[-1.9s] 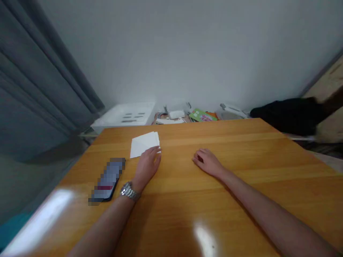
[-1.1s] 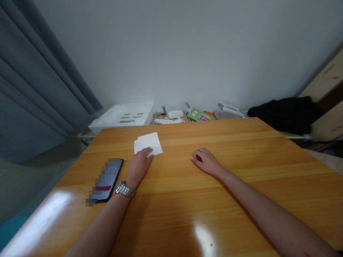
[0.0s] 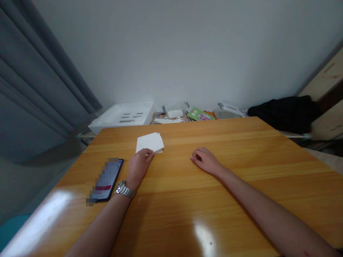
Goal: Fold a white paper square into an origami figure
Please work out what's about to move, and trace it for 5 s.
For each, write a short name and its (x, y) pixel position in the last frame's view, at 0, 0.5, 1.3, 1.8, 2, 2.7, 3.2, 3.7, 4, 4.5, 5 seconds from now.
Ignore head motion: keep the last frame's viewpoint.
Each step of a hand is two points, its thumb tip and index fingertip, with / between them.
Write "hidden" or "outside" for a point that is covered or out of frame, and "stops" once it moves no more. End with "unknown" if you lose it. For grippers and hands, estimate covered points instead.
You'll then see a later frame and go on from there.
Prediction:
white paper square: (150, 143) (150, 144) (176, 157) (180, 163) (179, 163) (182, 167) stops
left hand: (153, 154)/(152, 154) (152, 153)/(152, 154) (177, 171)/(180, 169) (184, 180)/(185, 177) (176, 168)/(178, 165) (156, 156)/(155, 149) (162, 158)/(160, 150) (181, 173)/(177, 158) (180, 173)/(179, 158) stops
right hand: (192, 158)/(195, 160) (192, 158)/(196, 160) (197, 149)/(198, 152) (191, 161)/(186, 153) (190, 169)/(185, 158) (193, 172)/(188, 162) (194, 173)/(189, 162) (194, 174)/(190, 164) (186, 172)/(183, 157) (183, 176)/(182, 158) (189, 169)/(190, 154)

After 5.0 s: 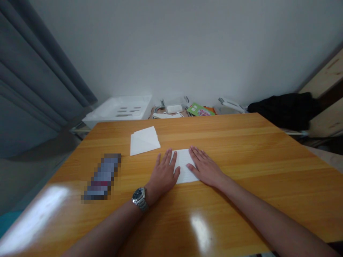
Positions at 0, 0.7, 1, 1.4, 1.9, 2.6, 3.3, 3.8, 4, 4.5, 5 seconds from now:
left hand: (178, 167)/(177, 153) (181, 186)/(178, 171) (180, 182)/(179, 172) (180, 175)/(178, 171) (180, 173)/(178, 170) (179, 166)/(179, 156) (179, 166)/(178, 158) (179, 166)/(178, 157) (178, 166)/(177, 158) (176, 162)/(176, 158) (177, 161)/(176, 155)
right hand: (188, 165)/(190, 150) (187, 165)/(189, 150) (188, 165)/(189, 150) (194, 166)/(188, 157) (193, 170)/(191, 170) (191, 163)/(191, 162) (190, 164)/(191, 157) (191, 164)/(191, 158) (191, 164)/(192, 161) (193, 162)/(193, 161) (194, 159)/(196, 162)

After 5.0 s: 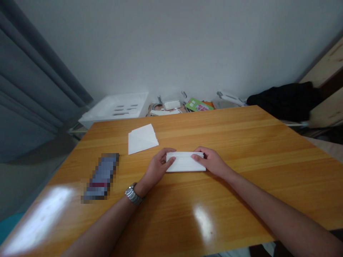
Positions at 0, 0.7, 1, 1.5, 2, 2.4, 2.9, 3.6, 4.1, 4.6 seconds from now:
left hand: (175, 158)/(175, 152) (174, 157)/(175, 154) (174, 157)/(175, 155) (175, 157)/(175, 154) (175, 157)/(176, 154) (175, 157)/(177, 155) (176, 160)/(180, 157) (175, 156)/(175, 151) (177, 159)/(174, 153) (174, 155)/(173, 154)

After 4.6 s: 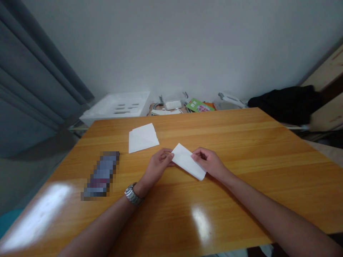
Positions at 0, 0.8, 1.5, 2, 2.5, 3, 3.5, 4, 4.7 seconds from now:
white paper square: (189, 161) (188, 167) (190, 175) (187, 167) (187, 165) (187, 166) (187, 168) (191, 172) (187, 171)
left hand: (174, 155)/(173, 153) (177, 157)/(176, 158) (179, 160)/(179, 162) (175, 156)/(174, 159) (175, 155)/(174, 157) (175, 155)/(174, 158) (176, 156)/(175, 159) (180, 161)/(179, 160) (176, 156)/(176, 160)
right hand: (192, 156)/(192, 158) (191, 160)/(192, 163) (190, 165)/(190, 169) (191, 163)/(193, 166) (193, 162)/(190, 159) (193, 162)/(190, 159) (191, 163)/(189, 162) (190, 160)/(191, 163) (190, 159)/(191, 163)

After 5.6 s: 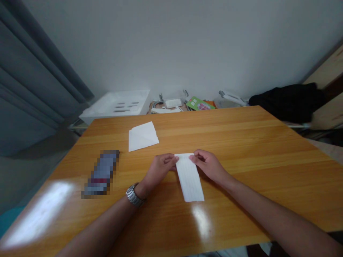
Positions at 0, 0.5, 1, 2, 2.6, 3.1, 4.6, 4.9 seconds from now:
white paper square: (189, 176) (189, 173) (190, 169) (189, 161) (183, 160) (181, 164) (182, 159) (182, 159)
left hand: (180, 158)/(180, 163) (182, 160)/(182, 164) (184, 163)/(182, 167) (183, 163)/(180, 165) (176, 157)/(176, 160) (175, 159)/(176, 159) (173, 163)/(168, 153) (182, 170)/(184, 156)
right hand: (191, 157)/(194, 163) (192, 154)/(195, 160) (194, 151)/(199, 158) (199, 147)/(200, 153) (196, 153)/(196, 153) (187, 168)/(180, 157) (186, 164)/(185, 150) (186, 163)/(185, 149)

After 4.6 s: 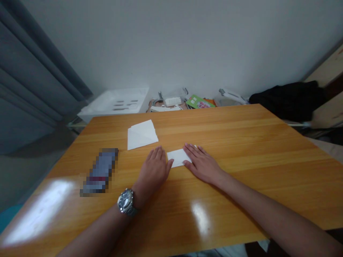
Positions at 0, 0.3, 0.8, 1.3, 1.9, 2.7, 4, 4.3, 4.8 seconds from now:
left hand: (172, 161)/(166, 151) (180, 168)/(182, 154) (178, 168)/(182, 154) (179, 167)/(183, 153) (174, 165)/(177, 151) (178, 172)/(181, 158) (175, 164)/(176, 158) (174, 160)/(176, 157) (174, 160)/(174, 161)
right hand: (185, 162)/(183, 148) (185, 161)/(183, 148) (193, 155)/(193, 143) (188, 161)/(185, 147) (188, 163)/(183, 149) (188, 164)/(183, 152) (189, 161)/(184, 160) (188, 161)/(185, 159) (188, 160)/(187, 160)

